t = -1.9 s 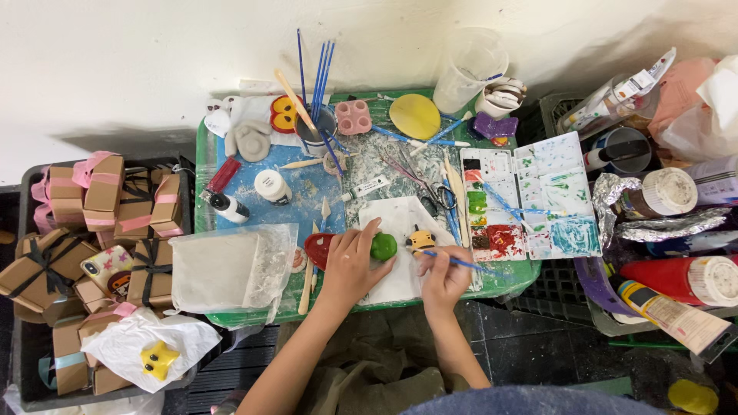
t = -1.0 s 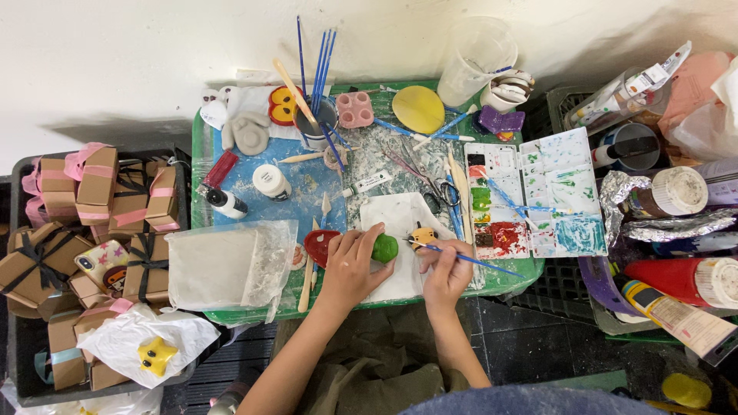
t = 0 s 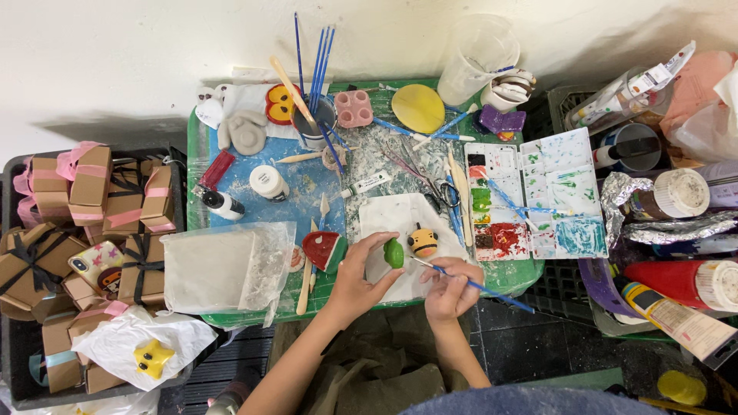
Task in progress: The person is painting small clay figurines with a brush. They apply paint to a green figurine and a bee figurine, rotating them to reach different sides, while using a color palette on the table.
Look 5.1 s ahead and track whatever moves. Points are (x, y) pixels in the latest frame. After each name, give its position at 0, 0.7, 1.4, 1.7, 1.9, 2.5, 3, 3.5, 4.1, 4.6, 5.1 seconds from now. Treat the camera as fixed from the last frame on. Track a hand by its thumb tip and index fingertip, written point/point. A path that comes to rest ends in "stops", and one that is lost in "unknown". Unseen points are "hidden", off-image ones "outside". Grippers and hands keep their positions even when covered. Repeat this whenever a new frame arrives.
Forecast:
thin blue paintbrush: (473, 285) (470, 284) (472, 285) (469, 264) (468, 261) (468, 260) (467, 258) (466, 259) stops
right hand: (462, 276)/(453, 270) (456, 277)/(448, 269) (459, 276)/(449, 271) (461, 260)/(450, 261) stops

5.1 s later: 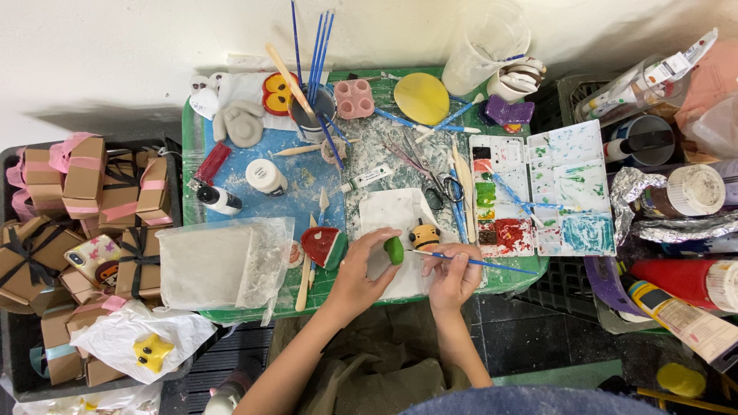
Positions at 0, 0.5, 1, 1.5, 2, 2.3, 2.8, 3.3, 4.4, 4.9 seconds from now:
green clay figurine: (394, 250) (394, 251) (394, 251) (393, 251) (393, 251) (393, 251) (391, 248) (386, 247) stops
thin blue paintbrush: (469, 262) (468, 260) (466, 262) (466, 261) (466, 254) (464, 255) (482, 264) (473, 263) (454, 251) (455, 249)
left hand: (398, 265)/(392, 233) (397, 266)/(392, 233) (397, 265)/(390, 231) (397, 265)/(390, 231) (396, 265)/(388, 229) (395, 265)/(386, 229) (398, 266)/(381, 226) (386, 265)/(374, 228) (367, 249)/(381, 231) (370, 252)/(381, 230)
right hand: (463, 255)/(451, 253) (457, 254)/(446, 254) (455, 255)/(442, 252) (454, 254)/(441, 252) (453, 248)/(442, 247) (454, 249)/(442, 247) (476, 256)/(462, 253) (461, 256)/(455, 250) (442, 247)/(439, 249) (440, 245)/(437, 247)

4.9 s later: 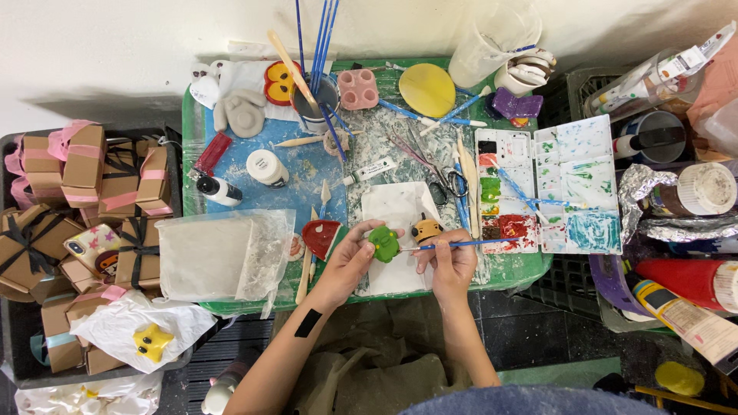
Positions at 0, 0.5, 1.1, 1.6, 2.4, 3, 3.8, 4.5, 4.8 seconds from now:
thin blue paintbrush: (458, 244) (470, 259) (470, 266) (470, 264) (473, 253) (471, 247) (469, 247) (554, 211) (556, 201)
left hand: (372, 246)/(384, 224) (383, 261)/(380, 226) (387, 266)/(381, 226) (387, 266)/(381, 226) (384, 260)/(379, 223) (385, 260)/(379, 223) (356, 237)/(375, 220) (361, 228)/(391, 220) (362, 228)/(393, 220)
right hand: (443, 240)/(440, 242) (470, 254)/(458, 251) (461, 257)/(452, 254) (460, 257)/(450, 253) (471, 247)/(457, 249) (464, 242)/(451, 243) (453, 242)/(452, 241) (525, 199)/(528, 202) (522, 190)/(527, 193)

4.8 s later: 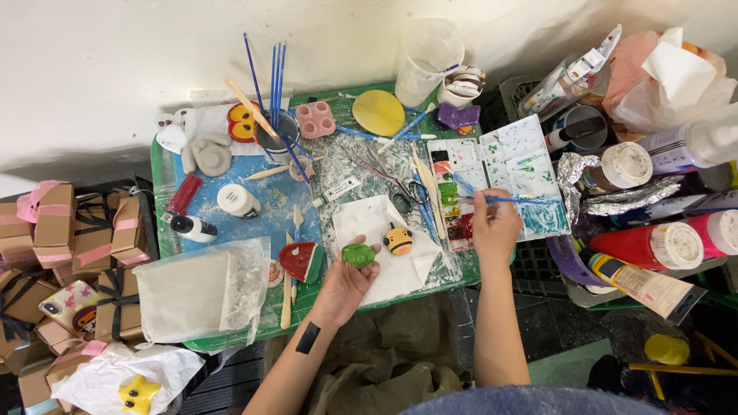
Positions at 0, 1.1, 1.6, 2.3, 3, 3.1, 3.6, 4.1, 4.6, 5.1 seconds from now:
thin blue paintbrush: (507, 199) (431, 306) (433, 301) (434, 299) (440, 298) (438, 297) (438, 296) (440, 298) (441, 300) (433, 299)
right hand: (476, 194)/(482, 196) (407, 291)/(408, 283) (412, 289)/(409, 281) (412, 287)/(409, 279) (419, 288)/(414, 279) (418, 287)/(411, 280) (418, 287)/(411, 279) (420, 288)/(414, 280) (421, 290)/(418, 281) (414, 288)/(412, 282)

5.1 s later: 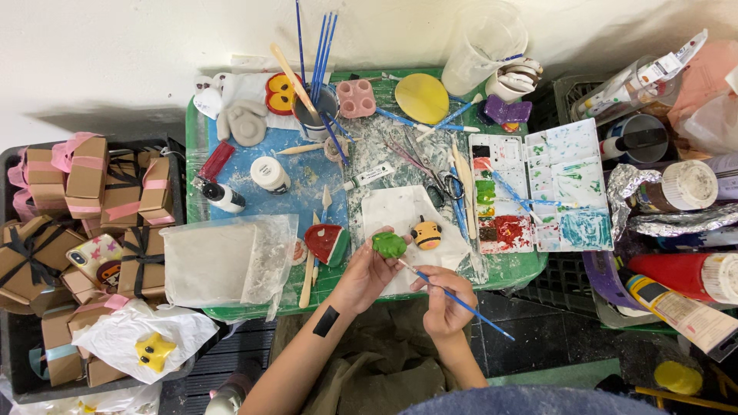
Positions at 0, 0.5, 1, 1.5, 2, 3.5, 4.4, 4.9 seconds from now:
thin blue paintbrush: (455, 299) (453, 295) (456, 298) (455, 303) (458, 302) (471, 297) (472, 284) (466, 277)
right hand: (437, 285)/(436, 278) (434, 282)/(432, 276) (437, 284)/(436, 278) (435, 286)/(434, 281) (440, 286)/(438, 280) (457, 285)/(458, 278) (455, 272)/(450, 268) (453, 267)/(449, 264)

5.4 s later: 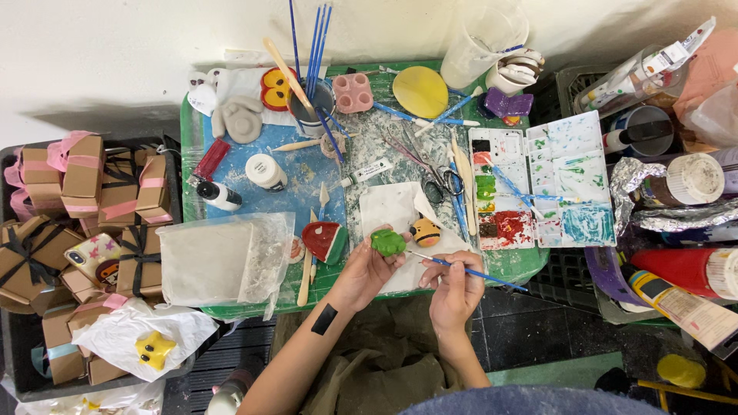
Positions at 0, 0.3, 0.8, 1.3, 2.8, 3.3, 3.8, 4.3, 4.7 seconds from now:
thin blue paintbrush: (467, 271) (467, 270) (468, 268) (468, 271) (470, 276) (468, 281) (464, 294) (506, 296) (495, 294)
left hand: (366, 237)/(390, 229) (366, 237)/(391, 229) (367, 236)/(390, 229) (367, 235)/(392, 231) (365, 234)/(391, 228) (366, 235)/(391, 226) (365, 235)/(390, 227) (389, 263)/(379, 235) (388, 273)/(367, 263)
right hand: (458, 263)/(453, 260) (457, 263)/(452, 259) (458, 260)/(452, 257) (455, 262)/(450, 259) (459, 268)/(452, 264) (453, 271)/(447, 266) (445, 280)/(444, 272) (494, 280)/(495, 272) (479, 279)/(479, 272)

